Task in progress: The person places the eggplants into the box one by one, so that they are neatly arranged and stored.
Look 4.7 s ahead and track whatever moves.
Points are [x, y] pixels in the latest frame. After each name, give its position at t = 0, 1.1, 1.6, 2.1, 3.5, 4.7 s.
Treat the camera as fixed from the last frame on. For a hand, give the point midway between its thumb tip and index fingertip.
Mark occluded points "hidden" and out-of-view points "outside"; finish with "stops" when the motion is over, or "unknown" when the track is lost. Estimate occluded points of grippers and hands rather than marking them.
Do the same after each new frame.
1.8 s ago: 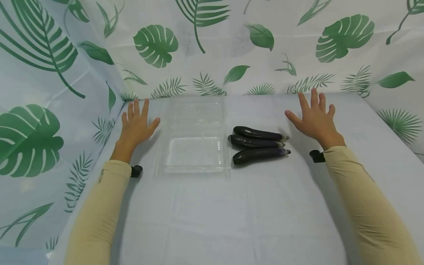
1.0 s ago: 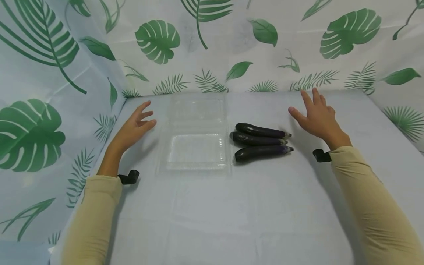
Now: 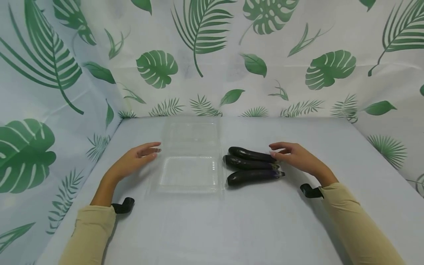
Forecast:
dark purple eggplant: [253, 155] [253, 155] [255, 155] [263, 152] [226, 147] [195, 158]
right hand: [276, 150] [275, 156] [277, 156] [287, 152] [248, 143] [213, 159]

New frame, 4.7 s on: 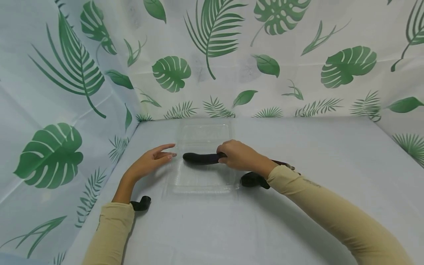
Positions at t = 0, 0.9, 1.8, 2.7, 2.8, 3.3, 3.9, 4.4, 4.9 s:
dark purple eggplant: [208, 159] [204, 167] stops
right hand: [226, 159] [224, 161] [240, 151] [275, 147] [279, 150] [284, 157] [281, 164] stops

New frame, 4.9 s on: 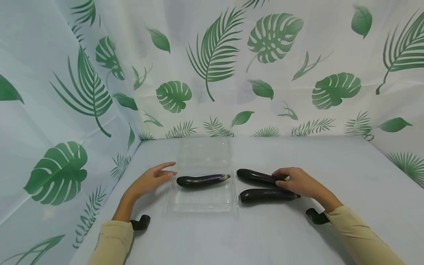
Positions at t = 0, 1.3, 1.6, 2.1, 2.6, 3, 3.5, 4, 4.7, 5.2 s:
dark purple eggplant: [264, 178] [270, 169] [270, 164] [251, 163] [224, 171] [212, 184] [209, 191] [205, 191] [204, 194] [203, 196]
right hand: [280, 180] [287, 173] [285, 167] [268, 166] [242, 172] [228, 182] [223, 188] stops

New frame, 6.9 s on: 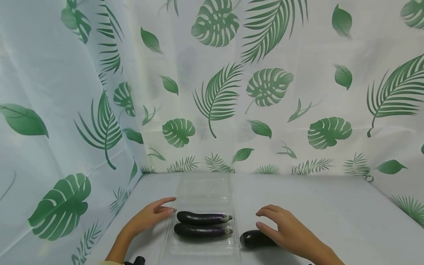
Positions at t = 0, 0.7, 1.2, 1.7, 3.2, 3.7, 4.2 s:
dark purple eggplant: [264, 239] [264, 239] [264, 239] [270, 242] [274, 223] [257, 219] [230, 216]
right hand: [261, 221] [283, 232] [284, 235] [284, 238] [286, 224] [269, 219] [244, 217]

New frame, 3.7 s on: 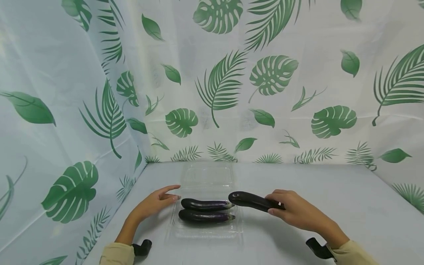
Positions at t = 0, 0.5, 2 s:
dark purple eggplant: [260, 203] [234, 202] [205, 221]
right hand: [271, 207] [247, 205] [220, 222]

